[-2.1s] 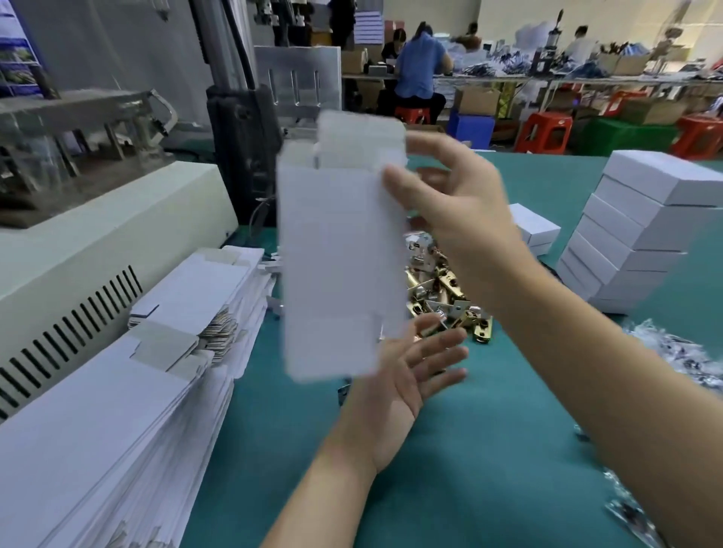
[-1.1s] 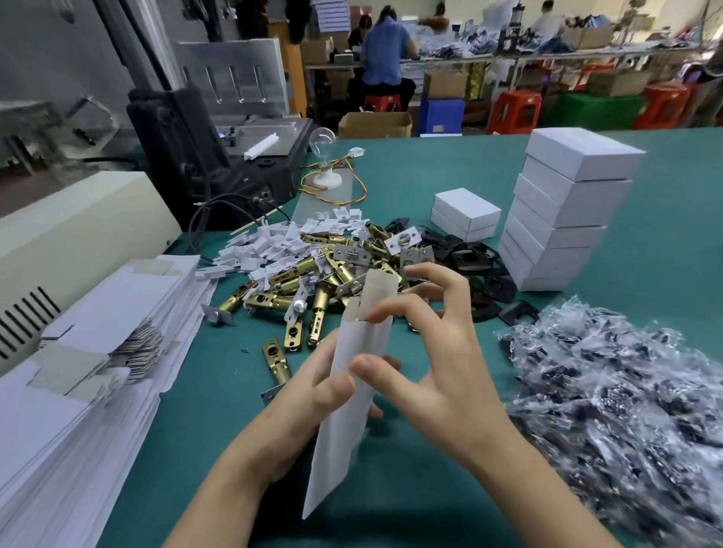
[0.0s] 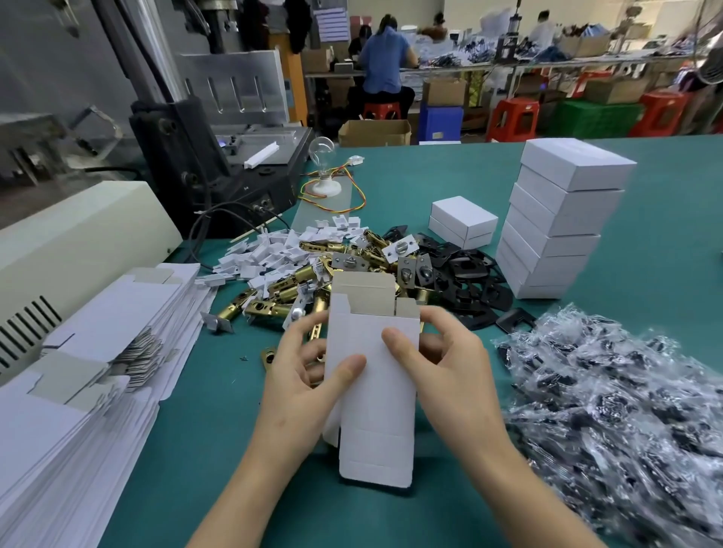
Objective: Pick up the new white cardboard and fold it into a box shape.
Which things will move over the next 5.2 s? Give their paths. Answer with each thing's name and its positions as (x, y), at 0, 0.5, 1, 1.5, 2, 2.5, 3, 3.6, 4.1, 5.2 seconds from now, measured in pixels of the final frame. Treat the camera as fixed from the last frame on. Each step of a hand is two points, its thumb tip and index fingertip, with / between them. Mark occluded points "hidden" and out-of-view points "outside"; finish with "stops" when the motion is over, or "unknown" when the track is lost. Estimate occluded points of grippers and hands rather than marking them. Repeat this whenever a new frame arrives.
white cardboard box: (375, 382) (364, 381) (375, 399) (381, 411) (386, 429) (389, 434) (400, 435) (400, 426) (397, 426) (404, 429)
left hand: (359, 353)/(338, 309) (344, 347)/(330, 297) (335, 348)/(342, 334) (332, 341)/(314, 301) (337, 348)/(352, 343) (345, 362)/(354, 343) (346, 356)/(354, 340) (351, 352)/(345, 351) (343, 349)/(336, 307) (351, 352)/(360, 328)
right hand: (387, 330)/(392, 315) (383, 333)/(375, 313) (381, 335)/(380, 318) (380, 338)/(380, 336) (378, 340)/(375, 342) (368, 353)/(373, 354) (371, 352)/(371, 352) (387, 332)/(383, 340) (382, 336)/(392, 334) (375, 364)/(373, 348)

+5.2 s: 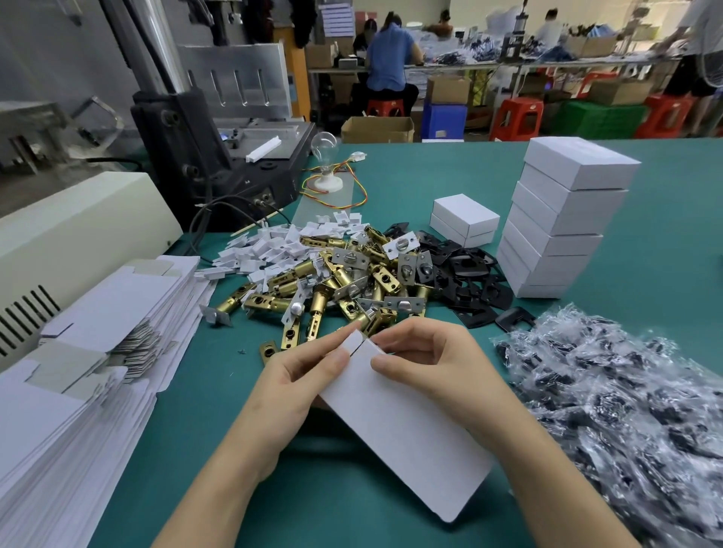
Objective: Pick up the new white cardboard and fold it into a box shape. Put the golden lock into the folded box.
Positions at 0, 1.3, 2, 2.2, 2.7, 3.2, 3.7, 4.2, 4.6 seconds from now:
white cardboard box: (401, 424) (417, 418) (372, 356) (371, 393) (373, 396) (384, 422) (376, 381) (374, 391) (369, 381)
golden lock latch: (268, 353) (268, 353) (268, 353) (268, 353) (268, 353) (259, 382) (238, 304) (289, 345) (288, 358)
left hand: (350, 347)/(359, 323) (344, 348)/(369, 339) (332, 344)/(346, 314) (391, 405)/(387, 362) (399, 442)/(396, 396) (386, 461)/(395, 412) (385, 430)/(380, 391) (391, 424)/(395, 386) (387, 415)/(387, 375)
right hand: (373, 359)/(371, 343) (392, 338)/(386, 323) (385, 378)/(385, 351) (380, 403)/(375, 382) (305, 292)/(302, 307) (274, 356)/(245, 360) (269, 289)/(289, 253) (355, 271)/(419, 266) (351, 284)/(422, 286)

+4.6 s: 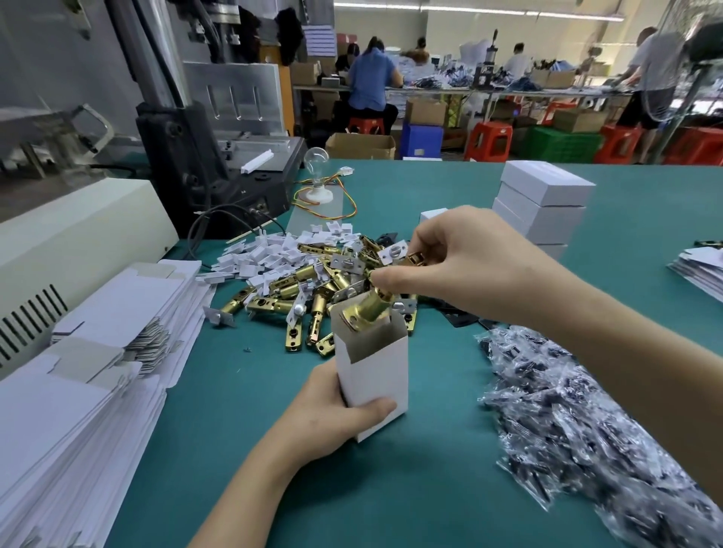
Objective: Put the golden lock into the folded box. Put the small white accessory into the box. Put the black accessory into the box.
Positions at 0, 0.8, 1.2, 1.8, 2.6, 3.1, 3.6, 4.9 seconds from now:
white cardboard box: (373, 371) (374, 373) (390, 371) (408, 372) (387, 368) (372, 382) (383, 364) (379, 363)
golden lock latch: (374, 303) (374, 347) (374, 360) (387, 362) hidden hidden (392, 348) hidden
left hand: (390, 399)/(388, 366) (388, 398)/(388, 368) (393, 400)/(396, 367) (396, 401)/(397, 375) (395, 391)/(399, 366) (391, 391)/(387, 355) (397, 388)/(395, 354) (397, 382)/(394, 350)
right hand: (369, 277)/(425, 281) (351, 344)/(411, 326) (352, 217)/(366, 237) (324, 231)/(316, 233) (408, 276)/(390, 272) (373, 348)/(358, 345) (450, 300)/(461, 297) (422, 253)/(414, 261)

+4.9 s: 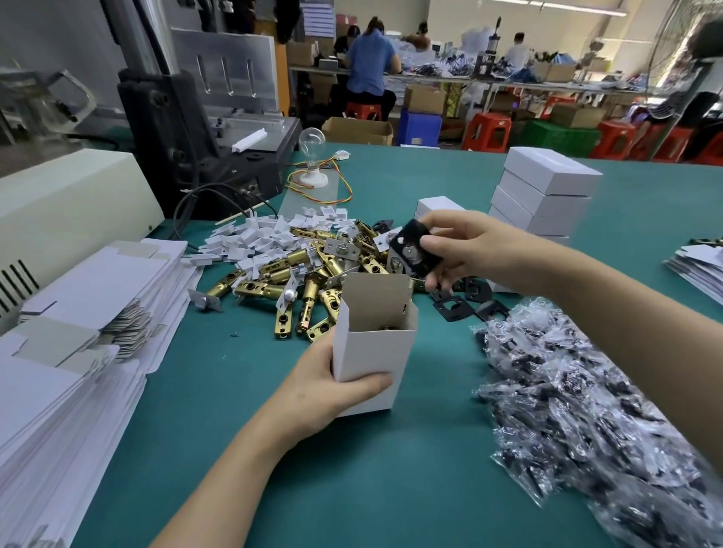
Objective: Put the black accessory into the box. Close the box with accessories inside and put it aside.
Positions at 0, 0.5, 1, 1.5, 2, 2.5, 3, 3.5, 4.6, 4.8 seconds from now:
black plate accessory: (415, 249) (374, 300) hidden hidden hidden hidden hidden hidden hidden hidden
left hand: (390, 372)/(389, 339) (390, 370)/(378, 325) (385, 374)/(377, 329) (390, 382)/(392, 346) (389, 381)/(392, 345) (388, 369)/(361, 302) (381, 354)/(356, 307) (353, 330)/(333, 302) (342, 314)/(345, 311) (357, 321)/(357, 312)
right hand: (420, 239)/(412, 247) (381, 287)/(356, 279) (358, 307)/(344, 307) (481, 312)/(484, 312) (477, 327)/(486, 320) (370, 262)/(401, 256) (351, 296)/(348, 292) (385, 314)/(383, 297) (402, 321)/(381, 323) (383, 324)/(376, 322)

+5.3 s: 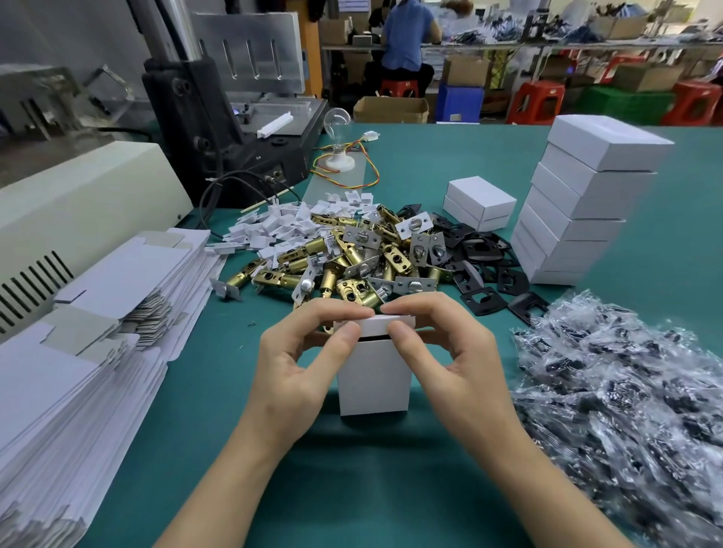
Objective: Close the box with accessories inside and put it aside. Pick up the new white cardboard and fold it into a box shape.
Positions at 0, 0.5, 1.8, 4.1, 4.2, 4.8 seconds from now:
white cardboard box: (374, 367) (374, 369) (407, 224) (485, 182) stops
white cardboard box: hidden hidden hidden (203, 171) (250, 198) (349, 368)
left hand: (349, 322)/(367, 312) (349, 323)/(369, 314) (320, 288)/(319, 261) unknown
right hand: (396, 322)/(385, 312) (402, 331)/(385, 318) (389, 258)/(415, 187) (235, 146)/(245, 143) (296, 156)/(293, 145) (364, 335)/(372, 294)

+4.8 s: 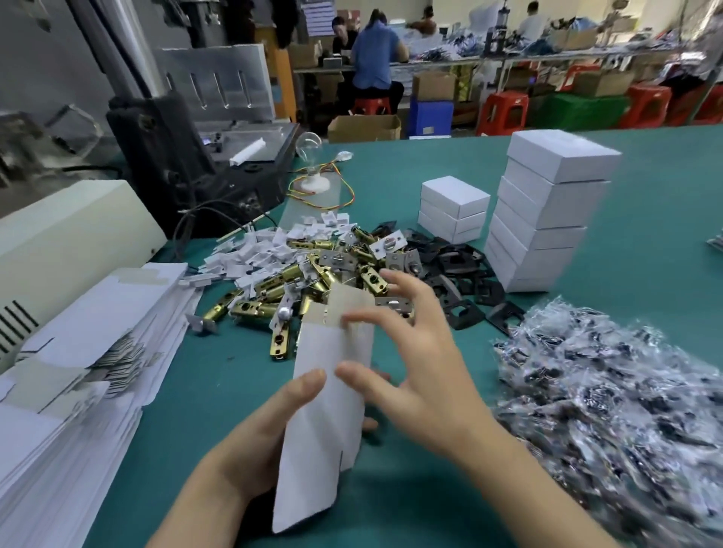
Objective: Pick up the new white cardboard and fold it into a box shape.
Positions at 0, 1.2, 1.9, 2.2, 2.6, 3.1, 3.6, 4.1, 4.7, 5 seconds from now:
white cardboard box: (324, 401) (359, 374) (364, 353) (356, 370) (368, 400) (384, 415) (381, 420) (369, 429) (344, 439) (394, 443)
left hand: (341, 385)/(379, 374) (351, 348)/(358, 339) (338, 340)/(302, 299) (322, 348)/(297, 283) (320, 345)/(333, 320) (321, 342)/(343, 347) (323, 343)/(345, 347) (326, 349)/(343, 329) (317, 351)/(331, 339) (329, 347)/(339, 363)
right hand: (338, 365)/(345, 321) (377, 329)/(368, 345) (388, 315)/(394, 269) (373, 332)/(369, 283) (375, 330)/(368, 319) (379, 330)/(367, 333) (388, 321)/(372, 344) (381, 331)/(381, 316) (354, 356)/(348, 339) (363, 356)/(346, 341)

